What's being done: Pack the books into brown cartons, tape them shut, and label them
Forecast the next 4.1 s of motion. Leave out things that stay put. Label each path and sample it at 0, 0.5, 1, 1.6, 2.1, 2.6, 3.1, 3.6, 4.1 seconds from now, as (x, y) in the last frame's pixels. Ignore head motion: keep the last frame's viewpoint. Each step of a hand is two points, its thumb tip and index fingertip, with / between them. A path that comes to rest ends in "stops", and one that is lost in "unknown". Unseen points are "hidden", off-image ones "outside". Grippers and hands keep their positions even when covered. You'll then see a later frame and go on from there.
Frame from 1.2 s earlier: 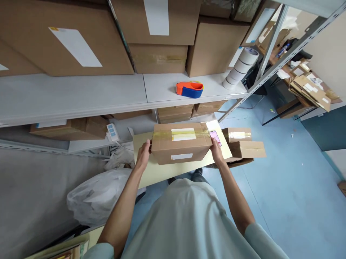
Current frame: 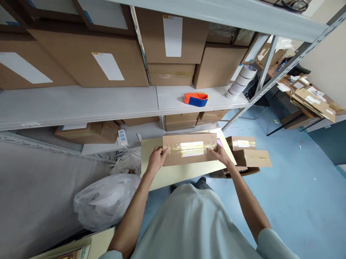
white label sheet: (216, 132) (216, 132) (216, 132) (214, 131) (213, 132) (214, 131) (222, 127) (221, 130) (240, 132)
left hand: (168, 149)/(166, 153) (174, 170)/(171, 168) (175, 147)/(169, 142) (211, 136)/(211, 133) unknown
right hand: (207, 148)/(210, 148) (208, 163)/(207, 159) (223, 145)/(219, 143) (219, 131)/(220, 133) (219, 131)/(218, 133) (216, 132)/(216, 130) (225, 125)/(223, 128) (226, 128)/(225, 131) (245, 129)/(243, 135)

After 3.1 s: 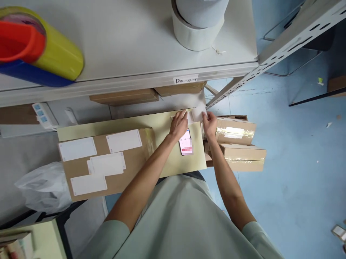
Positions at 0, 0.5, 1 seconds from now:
white label sheet: (197, 113) (199, 115) (225, 132)
right hand: (203, 111)/(201, 114) (208, 113)/(206, 117) (234, 132)/(229, 136)

